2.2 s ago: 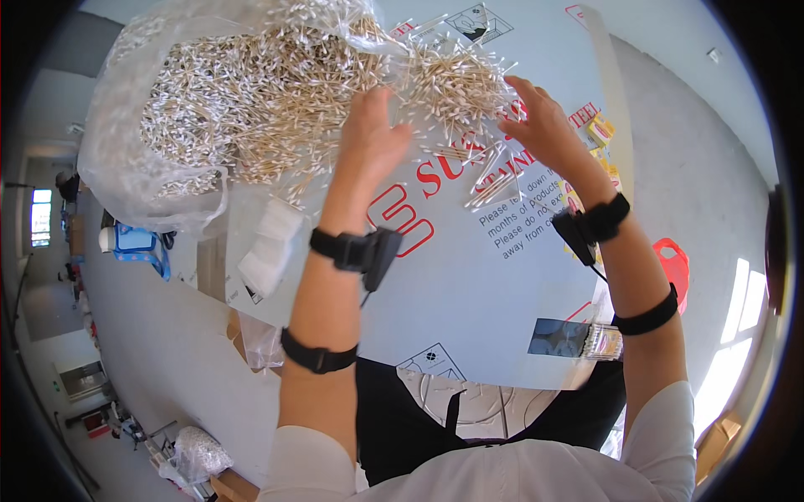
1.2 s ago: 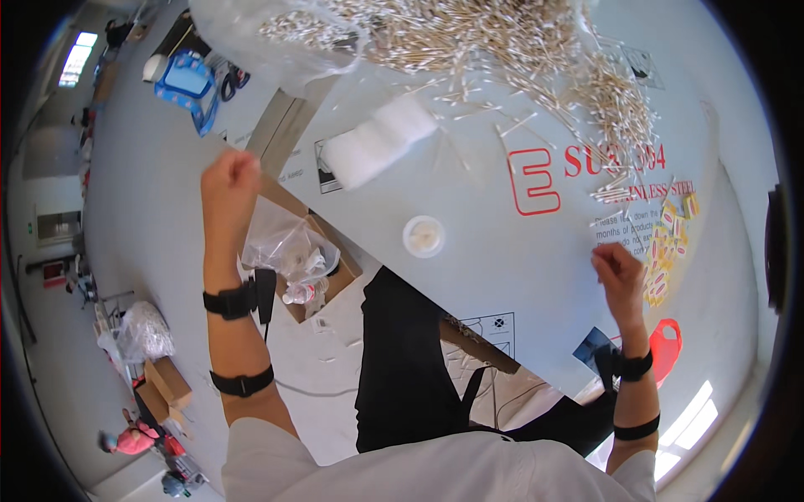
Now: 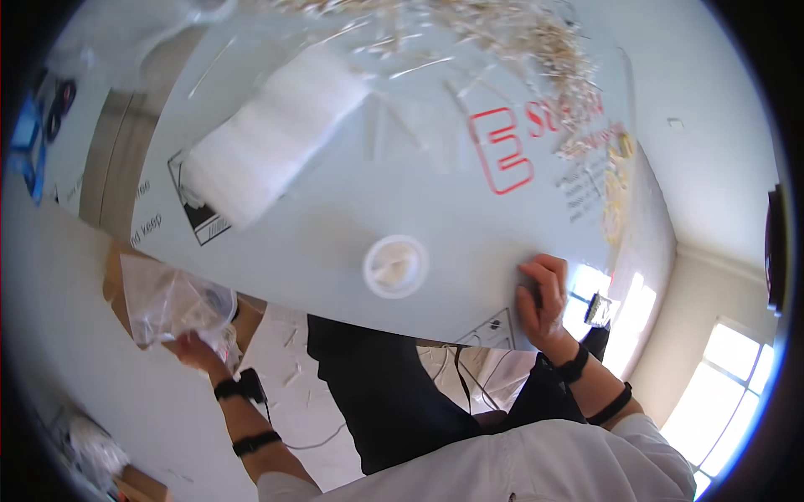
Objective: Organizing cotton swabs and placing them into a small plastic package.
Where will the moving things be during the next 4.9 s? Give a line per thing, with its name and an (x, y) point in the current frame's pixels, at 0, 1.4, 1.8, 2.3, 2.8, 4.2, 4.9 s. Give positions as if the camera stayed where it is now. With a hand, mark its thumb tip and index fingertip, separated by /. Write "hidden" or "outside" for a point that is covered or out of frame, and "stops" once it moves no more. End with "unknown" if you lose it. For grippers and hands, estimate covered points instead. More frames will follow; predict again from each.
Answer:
white tissue: hidden (468, 146) (460, 77) (478, 63) (539, 103) (538, 230) (562, 208)
small heap of cotton swabs: (563, 60) (553, 56) (574, 50) (566, 43) stops
left hand: (179, 338)/(172, 342) (485, 205)/(478, 157) (497, 115)/(472, 65) (508, 113)/(488, 62) (539, 151)/(550, 113) (527, 250)/(545, 220) (562, 236)/(581, 198)
right hand: (523, 290)/(525, 267) (486, 61)/(482, 58) (525, 28)/(521, 26) (546, 79)/(537, 60) (561, 78)/(552, 61) (577, 190)/(583, 181) (627, 181)/(627, 184)

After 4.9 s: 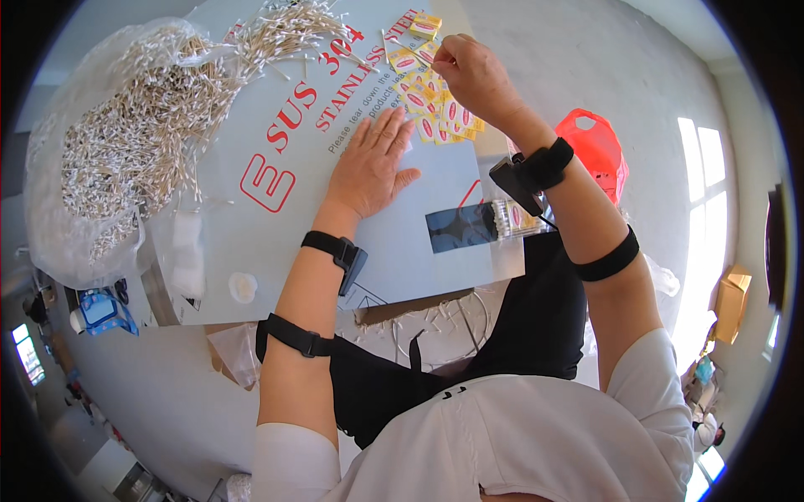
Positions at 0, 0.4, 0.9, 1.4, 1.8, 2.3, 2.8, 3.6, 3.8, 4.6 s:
white tissue: (403, 143) (425, 176) (451, 218) (474, 257) (479, 245) (494, 159) (483, 262) (474, 312) (357, 264) (382, 263)
single cotton swab: (420, 58) (445, 89) (521, 99) (531, 120) (556, 151) (580, 182) (580, 195) (546, 220) (485, 229) hidden
left hand: (417, 169)/(409, 121) (438, 309)/(461, 294) (491, 171)/(514, 162) (463, 281)/(479, 252) (471, 257)/(490, 238) (483, 133)/(489, 136) (468, 258)/(472, 258) (454, 299)/(465, 299) (357, 272)/(361, 267) (371, 272)/(374, 263)
right hand: (435, 61)/(444, 62) (468, 103)/(476, 104) (537, 121)/(540, 121) (542, 142)/(545, 143) (562, 175)/(562, 173) (579, 205)/(580, 208) (580, 218)/(582, 220) (556, 240)/(561, 239) (507, 249)/(514, 249) (437, 224)/(435, 220)

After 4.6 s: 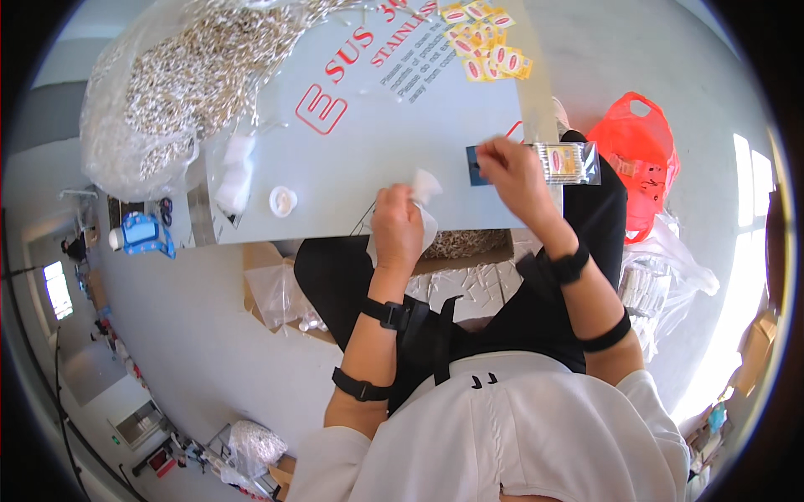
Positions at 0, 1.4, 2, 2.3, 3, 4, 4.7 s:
white tissue: (425, 196) (518, 84) (483, 224) (491, 114) (568, 204) (327, 237) (212, 221)
left hand: (413, 203)/(417, 193) (501, 88)/(510, 78) (472, 212)/(477, 215) (477, 122)/(482, 118) (543, 195)/(551, 188) (310, 230)/(312, 223) (201, 221)/(199, 216)
right hand: (482, 162)/(480, 158) (546, 56)/(549, 58) (594, 116)/(591, 117) (602, 123)/(602, 123) (617, 167)/(618, 165) (494, 187)/(497, 186) (494, 181)/(493, 181)

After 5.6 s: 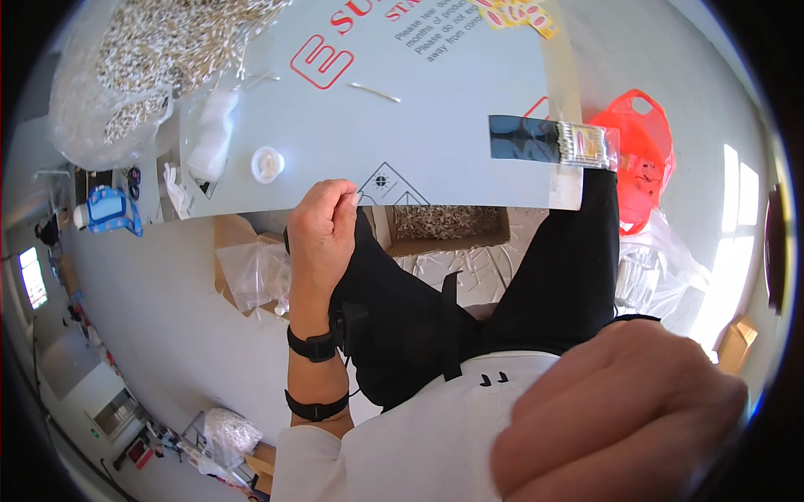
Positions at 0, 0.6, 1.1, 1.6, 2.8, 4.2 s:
small heap of cotton swabs: outside outside outside outside outside (289, 29)
left hand: (346, 197)/(345, 192) (389, 208)/(389, 197) (378, 143)/(375, 136) (409, 100)/(407, 87) outside (330, 99)/(315, 75)

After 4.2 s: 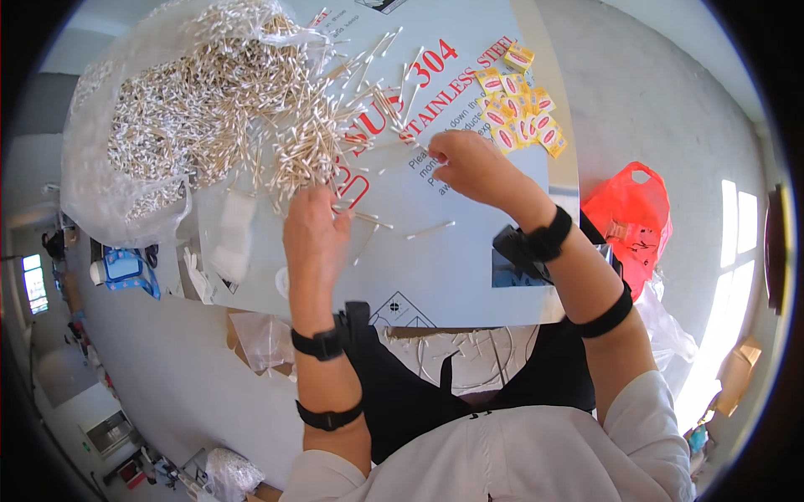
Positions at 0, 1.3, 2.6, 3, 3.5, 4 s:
left hand: (345, 219)/(331, 193) (414, 156)/(412, 148) (430, 182)/(424, 179) (409, 81)/(400, 79) (369, 104)/(345, 96) (448, 194)/(442, 180)
right hand: (440, 173)/(436, 158) (486, 282)/(485, 275) (489, 285)/(490, 280) (483, 287)/(483, 280) (486, 287)/(488, 281) (485, 281)/(489, 278)

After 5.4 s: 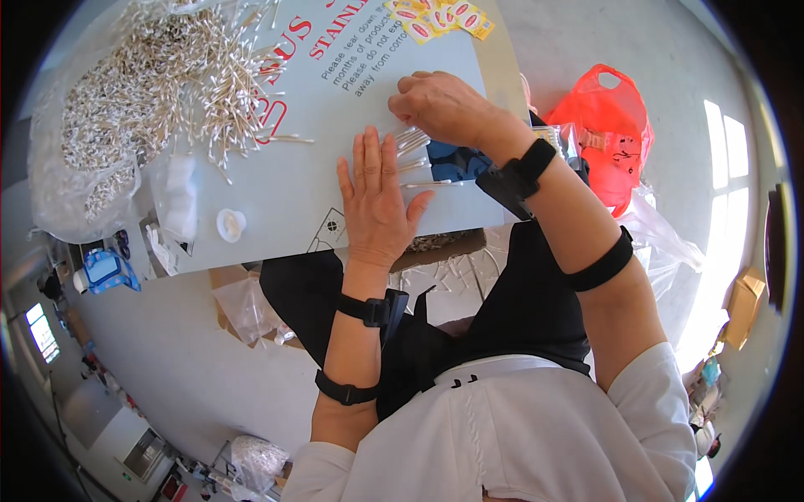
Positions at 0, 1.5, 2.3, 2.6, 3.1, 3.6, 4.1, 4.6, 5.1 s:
row of aligned cotton swabs: (410, 153) (426, 158) stops
single cotton swab: (289, 138) (289, 138) (289, 138) (289, 138) (289, 138) (289, 138) (289, 138) (323, 130) (357, 123)
left hand: (431, 188)/(389, 135) (420, 177)/(414, 122) (391, 126)/(391, 124) (384, 150)/(382, 145) (401, 149)/(401, 147) (391, 151)/(390, 148) (382, 170)/(382, 150) (348, 147)/(347, 133) (338, 134)/(337, 129)
right hand: (411, 116)/(414, 114) (464, 201)/(472, 200) (457, 187)/(455, 174) (463, 157)/(470, 136) (445, 205)/(450, 196) (443, 198)/(448, 193) (444, 188)/(448, 185) stops

